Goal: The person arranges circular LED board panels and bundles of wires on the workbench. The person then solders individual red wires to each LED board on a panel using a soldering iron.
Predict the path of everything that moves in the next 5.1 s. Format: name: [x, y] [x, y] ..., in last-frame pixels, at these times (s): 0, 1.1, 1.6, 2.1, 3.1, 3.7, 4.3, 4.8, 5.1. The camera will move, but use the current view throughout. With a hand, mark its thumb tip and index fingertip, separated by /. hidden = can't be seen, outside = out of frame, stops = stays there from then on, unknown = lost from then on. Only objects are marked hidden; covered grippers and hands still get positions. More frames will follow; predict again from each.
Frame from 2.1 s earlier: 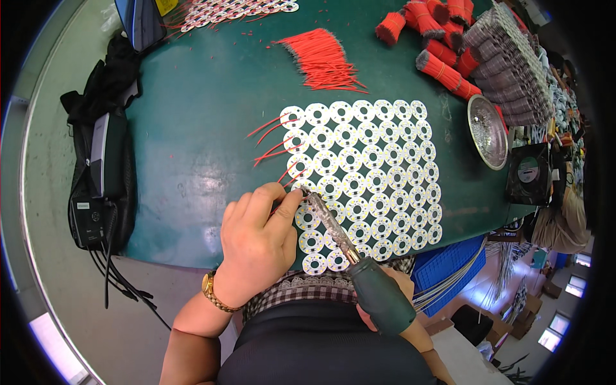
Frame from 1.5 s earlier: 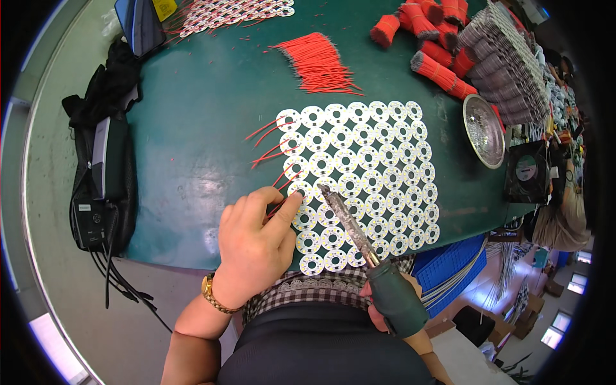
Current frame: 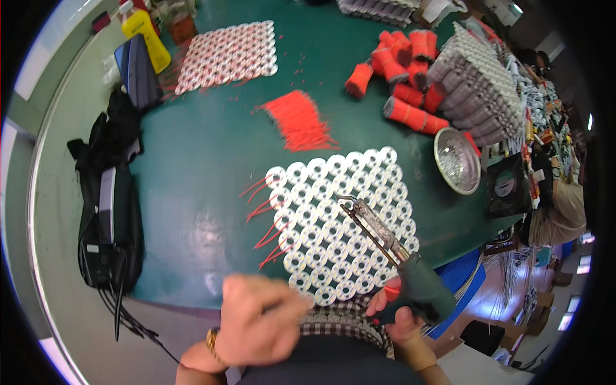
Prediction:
green soldering gun: [412, 273] [438, 234] [434, 219] [432, 235] [440, 267] [377, 312] [365, 314] [368, 313] [397, 302]
left hand: [290, 314]/[307, 298] [302, 148]/[311, 131] [297, 140]/[302, 136] [292, 135]/[299, 131] [284, 250]/[281, 252] [287, 247]/[285, 250] stops
right hand: [404, 314]/[387, 278] [441, 258]/[418, 241] [432, 252]/[412, 230] [428, 256]/[408, 231] [423, 304]/[404, 265] [366, 332]/[362, 323] [355, 336]/[353, 324] [358, 332]/[357, 314] [372, 323]/[372, 316]

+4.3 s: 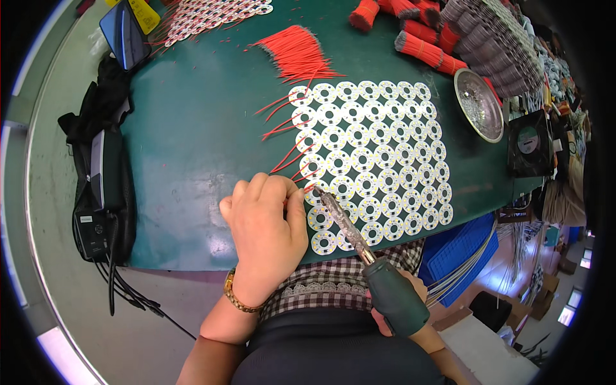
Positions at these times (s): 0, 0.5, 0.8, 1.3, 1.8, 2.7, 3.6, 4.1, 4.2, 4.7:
green soldering gun: [381, 276] [385, 275] [416, 264] [408, 274] [398, 277] [393, 279] [409, 275] [401, 273] [400, 272] [407, 266]
small bunch of red wires: [308, 190] [308, 188] [308, 188] [299, 211] [298, 212] [297, 214] [293, 218] stops
left hand: [294, 194]/[293, 198] [295, 193]/[295, 196] [295, 195]/[294, 196] [302, 209]/[302, 210] stops
right hand: [369, 301]/[368, 287] [373, 297]/[373, 275] [389, 286]/[389, 279] [392, 303]/[391, 282] [377, 309]/[382, 285] [378, 298]/[382, 286] [384, 303]/[389, 278] [384, 312]/[383, 284] [384, 311]/[384, 283] [391, 309]/[387, 286]

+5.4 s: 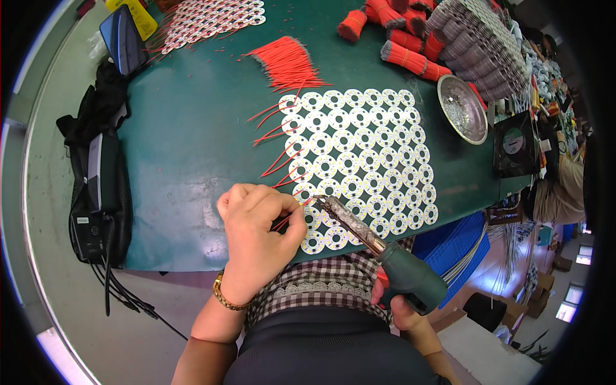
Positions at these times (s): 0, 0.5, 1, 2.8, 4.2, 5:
green soldering gun: [397, 262] [397, 282] [382, 289] [425, 264] [440, 239] [416, 273]
small bunch of red wires: [284, 221] [278, 235] [283, 233] hidden hidden [299, 207]
left hand: [292, 210]/[292, 215] [288, 228]/[287, 231] [288, 226]/[287, 228] unknown
right hand: [395, 306]/[376, 266] [381, 300]/[379, 286] [367, 309]/[371, 293] [406, 295]/[387, 273] [447, 263]/[438, 262] [399, 308]/[389, 275]

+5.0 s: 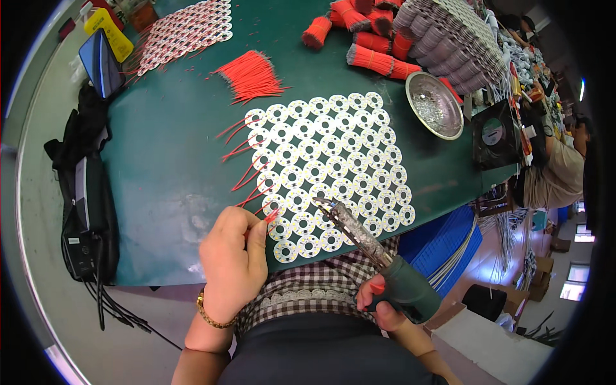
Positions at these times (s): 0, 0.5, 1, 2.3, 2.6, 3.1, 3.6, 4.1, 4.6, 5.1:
green soldering gun: [398, 274] [392, 289] [370, 298] [368, 219] [368, 232] [369, 233] [442, 214] [411, 242] [383, 253] [389, 282]
small bunch of red wires: [269, 218] [280, 244] [277, 247] [298, 288] [310, 289] [313, 290] [302, 274] [338, 253] [267, 252] [271, 240]
left hand: [260, 225]/[256, 230] [266, 244]/[263, 248] [263, 246]/[260, 249] [289, 284]/[279, 288] [301, 285]/[292, 289] [303, 283]/[297, 291] [304, 277]/[307, 278] [327, 236]/[339, 247] [270, 252]/[272, 247] [270, 239]/[267, 241]
right hand: [382, 311]/[371, 278] [368, 318]/[364, 302] [356, 320]/[358, 301] [327, 278]/[335, 233] [326, 289]/[324, 245] [326, 289]/[329, 248] [370, 249]/[401, 214] [346, 263]/[374, 237] [347, 274]/[350, 269] [358, 299]/[357, 287]

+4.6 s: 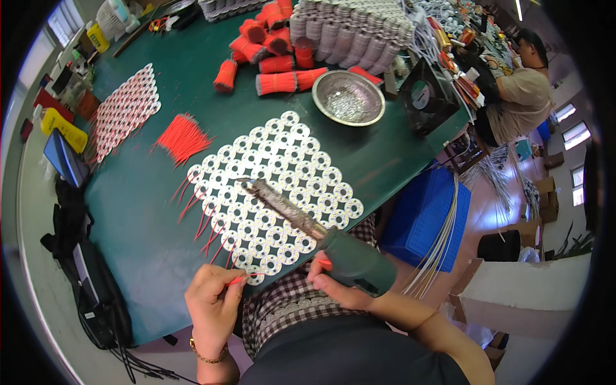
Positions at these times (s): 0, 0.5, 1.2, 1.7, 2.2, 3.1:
green soldering gun: [342, 250] [364, 273] [347, 295] [358, 296] [357, 297] [469, 207]
right hand: [314, 278]/[315, 274] [341, 298]/[336, 287] [340, 313]/[337, 296] [348, 313]/[345, 300] [350, 313]/[347, 301] [435, 209]/[436, 203]

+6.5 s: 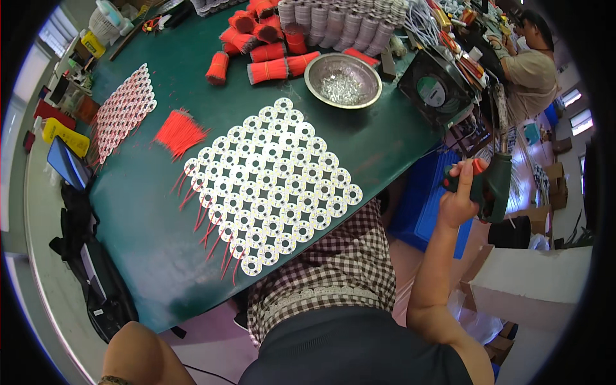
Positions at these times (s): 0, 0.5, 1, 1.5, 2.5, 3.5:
green soldering gun: [498, 173] [453, 183] [426, 174] [441, 215] [368, 291] [379, 293]
small bunch of red wires: hidden hidden hidden [237, 261] [245, 272] [245, 271]
right hand: [469, 165]/[477, 159] [415, 188]/[428, 171] [391, 198]/[398, 174] [406, 253]/[407, 224] [354, 311]/[351, 302] [361, 301]/[360, 296]

